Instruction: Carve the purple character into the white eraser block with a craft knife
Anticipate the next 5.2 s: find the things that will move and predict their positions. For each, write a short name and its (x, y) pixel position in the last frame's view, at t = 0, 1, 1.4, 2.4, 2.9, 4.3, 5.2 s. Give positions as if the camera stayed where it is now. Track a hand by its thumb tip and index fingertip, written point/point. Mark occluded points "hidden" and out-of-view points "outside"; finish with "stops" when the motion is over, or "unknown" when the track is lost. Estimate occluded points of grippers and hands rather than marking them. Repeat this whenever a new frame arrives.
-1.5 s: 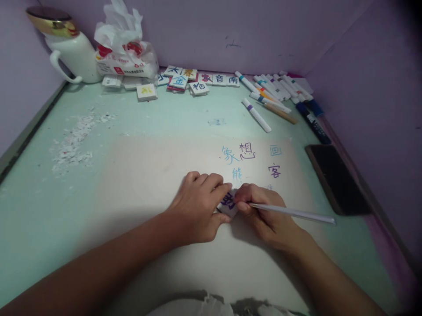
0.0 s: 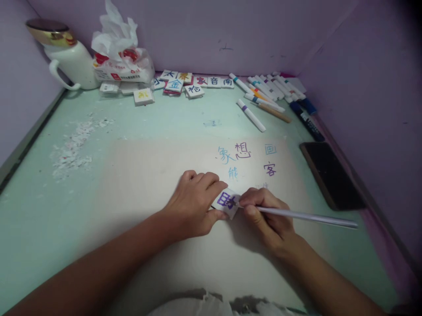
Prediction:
silver craft knife: (297, 215) (281, 217) (283, 222) (292, 206) (289, 216) (279, 224) (288, 211)
left hand: (225, 213)/(225, 190) (226, 210)/(225, 190) (224, 209)/(225, 193) (226, 213)/(223, 191) (220, 212)/(222, 194) (221, 210)/(220, 195) (215, 210)/(229, 189)
right hand: (246, 205)/(243, 210) (235, 208)/(236, 213) (236, 209)/(237, 215) (245, 203)/(244, 210) (242, 208)/(240, 216) (235, 210)/(236, 218) (244, 207)/(240, 212)

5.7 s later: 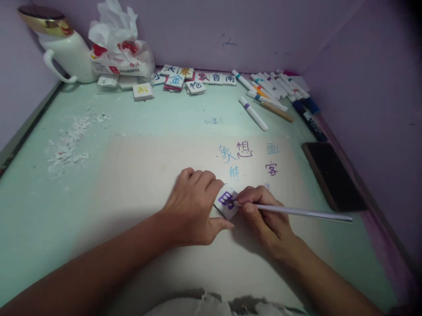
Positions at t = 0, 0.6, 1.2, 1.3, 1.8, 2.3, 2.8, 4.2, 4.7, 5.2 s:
silver craft knife: (293, 212) (293, 210) (285, 211) (283, 213) (280, 204) (280, 208) (282, 208) (303, 201) (298, 216) (292, 217)
left hand: (229, 222)/(223, 189) (225, 217)/(226, 191) (225, 214)/(225, 192) (225, 213)/(225, 192) (225, 211)/(224, 193) (223, 210)/(225, 193) (224, 210)/(225, 192) (215, 210)/(220, 191) (222, 210)/(220, 190) (222, 209)/(220, 191)
right hand: (245, 205)/(240, 208) (242, 202)/(240, 205) (236, 203)/(235, 205) (236, 202)/(235, 205) (233, 197)/(236, 205) (234, 199)/(237, 207) (235, 199)/(237, 209) (257, 188)/(251, 196) (251, 207)/(248, 213) (243, 207)/(242, 210)

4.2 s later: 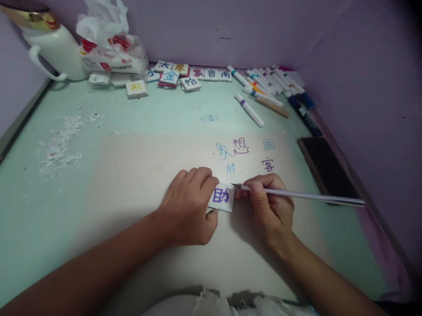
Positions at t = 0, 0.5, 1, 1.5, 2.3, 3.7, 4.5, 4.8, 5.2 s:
silver craft knife: (298, 195) (293, 210) (287, 211) (283, 221) (284, 219) (294, 160) (278, 195) (280, 194) (274, 192)
left hand: (212, 207)/(217, 188) (219, 207)/(217, 188) (219, 206)/(217, 188) (219, 205)/(217, 189) (217, 204)/(216, 190) (183, 161)/(192, 165) (219, 210)/(217, 185) (215, 207)/(217, 181) (212, 205)/(218, 184)
right hand: (253, 184)/(247, 192) (247, 203)/(245, 209) (240, 203)/(238, 206) (236, 204)/(236, 210) (237, 205)/(237, 212) (275, 153)/(267, 145) (249, 199)/(248, 204) (250, 196)/(248, 201) (247, 193)/(243, 199)

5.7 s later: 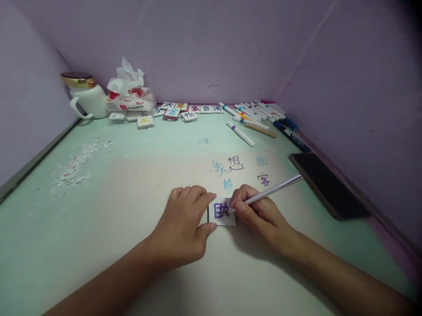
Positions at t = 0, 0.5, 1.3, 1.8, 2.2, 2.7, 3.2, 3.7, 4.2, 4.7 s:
right hand: (234, 202)/(234, 214) (234, 204)/(233, 216) (230, 209)/(232, 218) (232, 214)/(236, 220) (231, 211)/(236, 218) stops

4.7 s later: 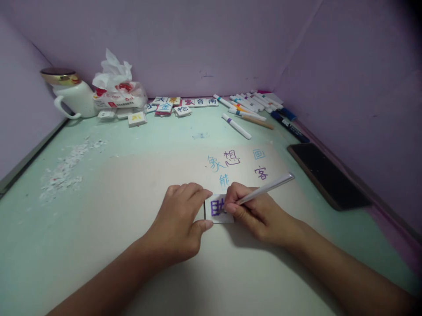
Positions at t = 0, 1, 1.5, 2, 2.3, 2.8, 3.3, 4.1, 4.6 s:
white eraser block with purple character 助: (219, 209) (216, 207) (208, 196) (209, 197) (208, 197) (209, 198) (210, 200) stops
silver craft knife: (258, 192) (295, 161) (276, 183) (278, 191) (260, 188) (246, 181) (239, 191) stops
left hand: (207, 218)/(214, 199) (205, 218)/(210, 197) (203, 209)/(201, 186) (202, 208)/(202, 187) stops
right hand: (226, 206)/(232, 213) (271, 156)/(266, 165) (253, 169)/(246, 159) (266, 167)/(246, 165) (247, 174)/(247, 170) (241, 183)/(241, 179) (244, 194)/(236, 194) (232, 187)/(231, 191) (231, 187)/(229, 192)

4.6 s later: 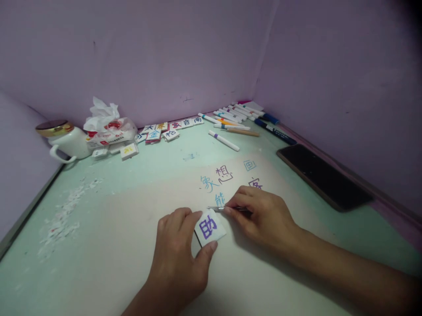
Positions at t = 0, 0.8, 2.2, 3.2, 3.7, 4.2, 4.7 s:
right hand: (227, 208)/(227, 212) (229, 210)/(231, 215) (231, 212)/(232, 216) (232, 217)/(234, 221) (231, 211)/(227, 213) (230, 209)/(227, 211) (227, 211)/(222, 213)

